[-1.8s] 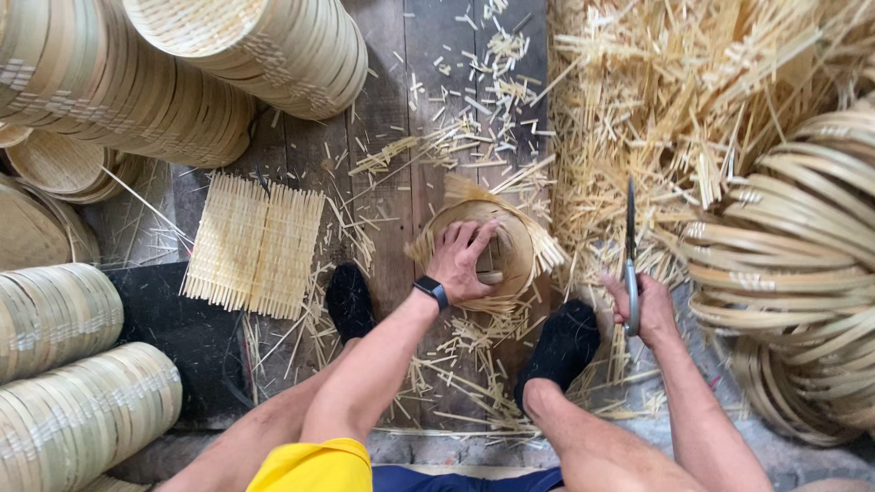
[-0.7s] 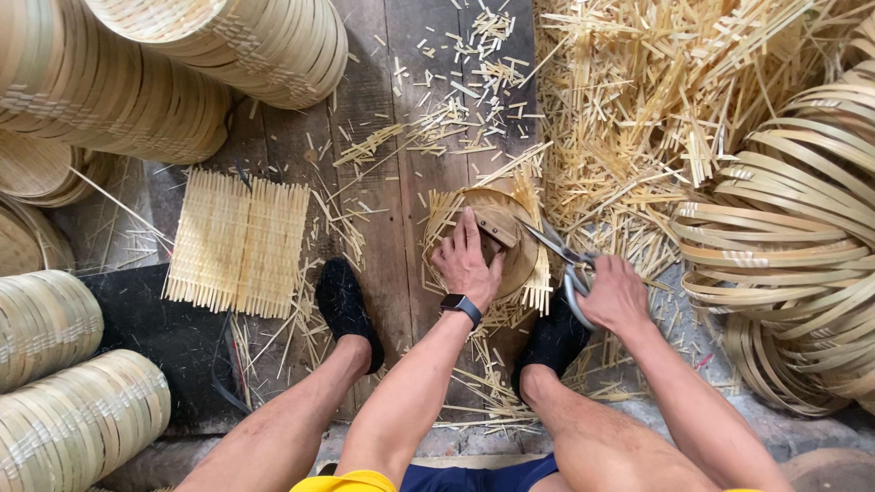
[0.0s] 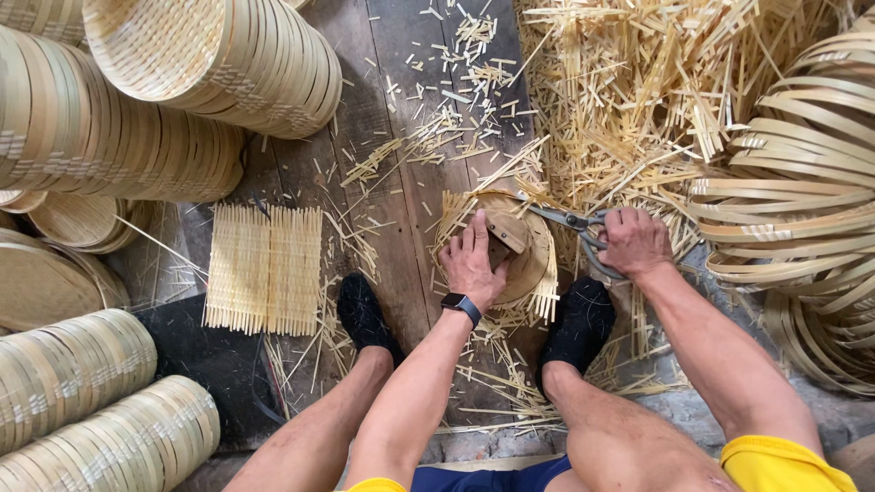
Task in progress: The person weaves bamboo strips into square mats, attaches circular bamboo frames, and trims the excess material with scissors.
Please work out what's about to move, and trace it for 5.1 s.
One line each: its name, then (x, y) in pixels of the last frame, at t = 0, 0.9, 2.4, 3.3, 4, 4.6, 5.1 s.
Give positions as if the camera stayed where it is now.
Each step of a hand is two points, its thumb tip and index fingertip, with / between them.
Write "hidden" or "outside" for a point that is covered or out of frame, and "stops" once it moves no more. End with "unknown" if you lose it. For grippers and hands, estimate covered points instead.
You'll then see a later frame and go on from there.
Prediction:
large metal scissors: (581, 225) (585, 218) (564, 220) (575, 221) (562, 225) (567, 221) (573, 223)
left hand: (503, 269)/(475, 209) (525, 260)/(464, 217) (524, 274)/(489, 207) (509, 271)/(466, 214) (496, 290)/(495, 214) (512, 285)/(507, 231) (507, 287)/(515, 240)
right hand: (595, 226)/(615, 228) (605, 243)/(627, 219) (572, 225)/(593, 216) (577, 241)/(612, 218) (588, 219)/(600, 221) (589, 226)/(606, 225) (586, 232)/(612, 223)

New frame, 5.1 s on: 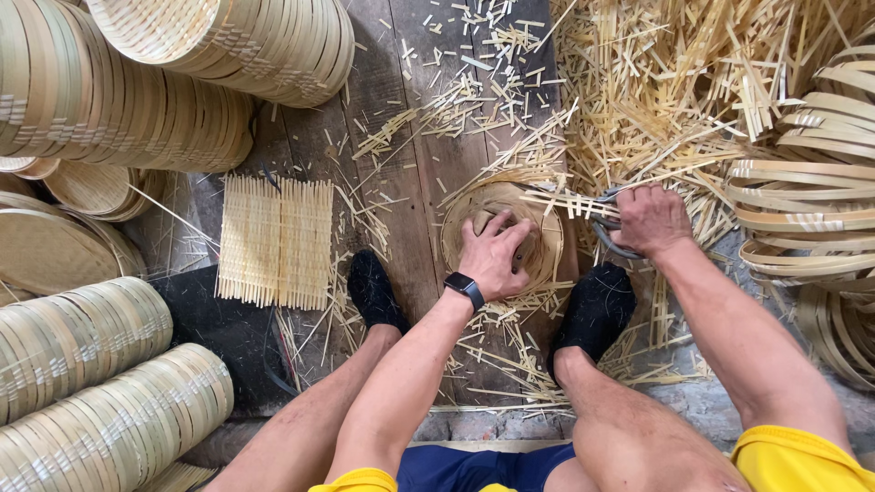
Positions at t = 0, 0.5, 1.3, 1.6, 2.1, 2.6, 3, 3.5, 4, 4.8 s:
large metal scissors: (595, 209) (570, 207) (642, 174) stops
round wooden mold with handle: (506, 242) (509, 245) (499, 254) (508, 259) (518, 252) (504, 234) (504, 239) (502, 236) (555, 241) (544, 242)
round woven bamboo tray: (503, 242) (508, 245) (501, 254) (511, 255) (520, 251) (509, 237) (506, 239) (485, 217) (472, 232) (448, 144)
left hand: (521, 274)/(531, 225) (518, 281)/(541, 253) (489, 194)/(476, 191) (511, 196)/(500, 194) (468, 235)/(459, 234) (461, 249)/(460, 243) (484, 274)/(487, 272) (478, 213)/(473, 196) (415, 199)/(433, 203) (463, 213)/(469, 194)
right hand: (608, 218)/(637, 209) (616, 203)/(619, 195) (578, 231)/(588, 219) (560, 231)/(569, 231) (576, 240)/(586, 235) (572, 247)/(569, 245) (554, 259)/(554, 267) (502, 273)/(539, 194) (575, 270)/(599, 191) (607, 247)/(582, 224)

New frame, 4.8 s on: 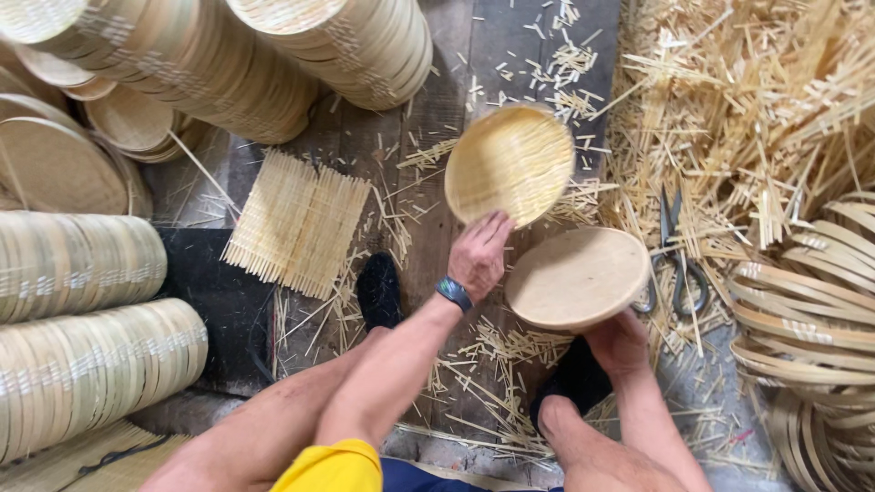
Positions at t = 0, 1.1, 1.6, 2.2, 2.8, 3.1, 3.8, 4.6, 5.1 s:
round wooden mold with handle: (577, 279) (510, 262) (511, 246) (522, 261) (522, 261) (522, 261) (522, 261) (522, 261) hidden
round woven bamboo tray: (510, 167) outside hidden hidden hidden (275, 8) stops
square woven bamboo mat: (297, 223) (297, 223) (297, 217) (274, 173) (508, 159) (512, 189) (512, 189) (500, 140) (514, 243)
square woven bamboo mat: hidden hidden hidden (312, 246) (514, 243) (489, 242) (285, 260) stops
thin black strap: hidden hidden hidden hidden (673, 201) (624, 230) (700, 207) hidden hidden
left hand: (495, 235)/(505, 219) (339, 86)/(317, 43) (348, 255)/(319, 238) (229, 185)/(232, 186) (470, 315)/(494, 299) (417, 273)/(434, 256) (375, 287)/(384, 232) (502, 232)/(517, 218) (516, 274)/(504, 228)
right hand: (618, 304)/(597, 278) (558, 274)/(565, 255) (555, 300)/(549, 306) (586, 290)/(579, 301) (645, 250)/(583, 244) (577, 223)/(568, 217) (588, 235)/(570, 254) outside (572, 272)/(578, 267)

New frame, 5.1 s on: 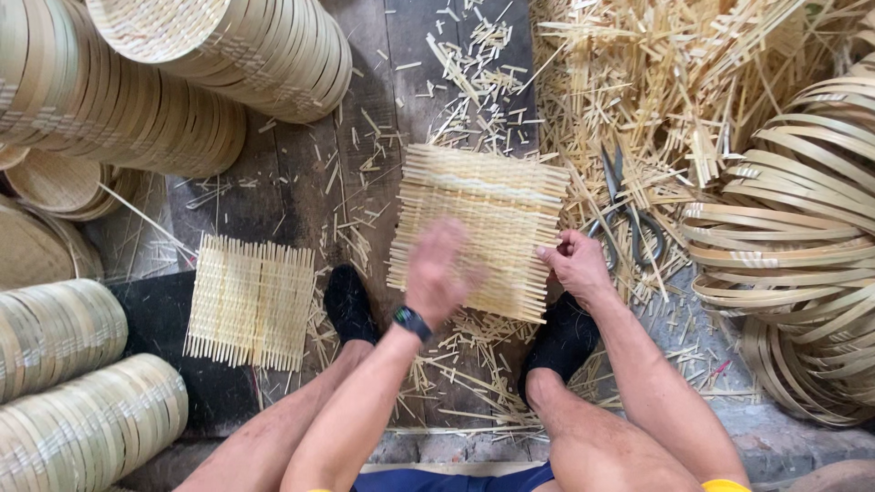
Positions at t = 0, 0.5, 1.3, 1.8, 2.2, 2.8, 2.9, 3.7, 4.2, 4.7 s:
square woven bamboo mat: (479, 232) (484, 235) (488, 235) (488, 231) (494, 229) (503, 214) (503, 215) (508, 220) (512, 224) (498, 251)
circular bamboo hoop: hidden hidden hidden hidden hidden hidden hidden outside outside (822, 291)
left hand: (482, 266)/(460, 223) (427, 250)/(418, 247) (432, 248)/(412, 236) (475, 296)/(498, 255) (484, 302)/(505, 257) (492, 291)/(512, 243) (492, 293)/(510, 243) (498, 291)/(519, 240) (499, 293)/(522, 242) (638, 319)/(651, 261)
right hand: (539, 250)/(545, 242) (538, 246)/(546, 230) (545, 242)/(553, 235) (545, 240)/(552, 234) (551, 243)/(565, 239) outside outside outside outside (823, 405)/(823, 382)

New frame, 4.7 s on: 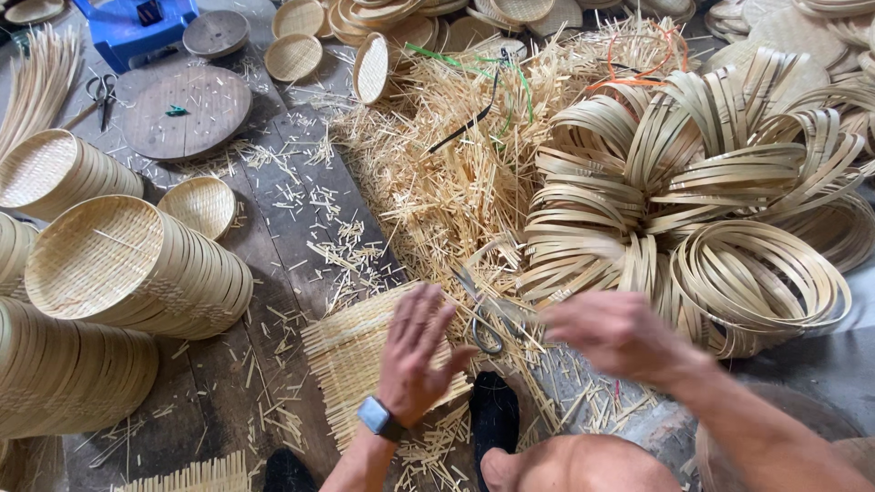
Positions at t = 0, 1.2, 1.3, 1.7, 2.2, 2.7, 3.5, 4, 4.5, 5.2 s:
square woven bamboo mat: (376, 358) (376, 358) (376, 358) (376, 358) (376, 358) (376, 358) (376, 358) (348, 333) (371, 314) (374, 345)
circular bamboo hoop: (513, 280) (437, 377) (418, 356) (390, 352) (373, 347) (381, 359) (382, 353) (390, 355) (395, 344) (387, 359)
left hand: (467, 354)/(443, 310) (314, 317)/(348, 356) (322, 321)/(357, 339) (300, 336)/(315, 348) (294, 362)/(297, 358) (325, 388)/(318, 382) (328, 386)/(323, 386) (338, 341)/(328, 331) (360, 300)/(361, 300) (326, 310)/(338, 340)
right hand: (554, 335)/(547, 324) (350, 336)/(358, 333) (352, 312)/(364, 303) (404, 283)/(404, 306) (409, 320)/(411, 313) (413, 329)/(416, 322) (413, 327)/(418, 320) (381, 394)/(366, 345) (372, 377)/(358, 349) (379, 292)/(397, 313)

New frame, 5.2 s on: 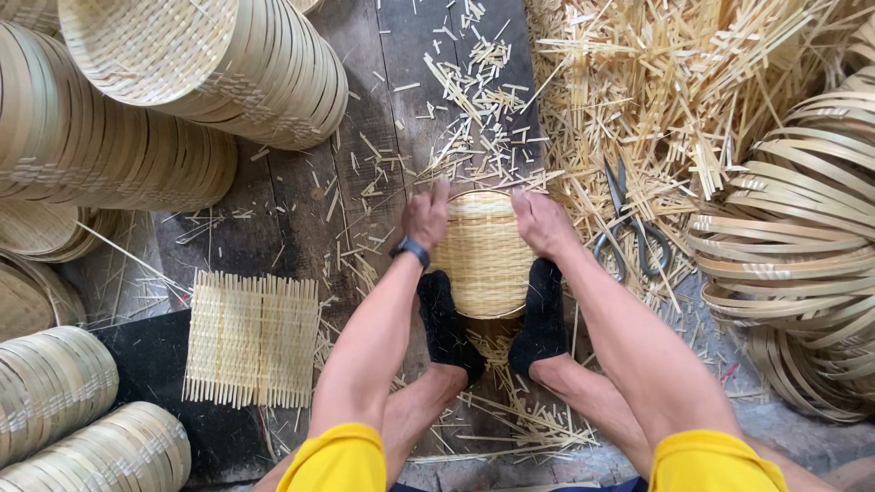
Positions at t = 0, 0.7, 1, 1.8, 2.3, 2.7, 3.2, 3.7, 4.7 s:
large metal scissors: (625, 219) (625, 219) (625, 219) (625, 219) (625, 219) (625, 219) (625, 219) (625, 219) (659, 265)
round wooden mold with handle: hidden (496, 230) (487, 281) (478, 273) (478, 273) (478, 273) (478, 273) (478, 273) (480, 254)
square woven bamboo mat: (485, 253) (497, 236) (493, 289) (479, 266) (479, 266) (479, 266) (479, 266) (479, 266) (488, 246)
circular bamboo hoop: (485, 254) (494, 225) (488, 281) (480, 270) (480, 270) (480, 270) (480, 270) (480, 270) (482, 250)
left hand: (441, 179)/(442, 216) (477, 254)/(462, 237) (514, 357)/(509, 338) (351, 339)/(352, 319) (351, 318)/(340, 302) (363, 331)/(350, 316) (373, 328)/(359, 312) (449, 319)/(420, 281) (509, 285)/(487, 242)
right hand: (516, 188)/(524, 220) (649, 231)/(676, 229) (644, 320)/(653, 316) (574, 335)/(581, 324) (575, 329)/(584, 317) (573, 327)/(578, 318) (569, 327)/(571, 323) (641, 249)/(644, 248) (622, 295)/(623, 301)

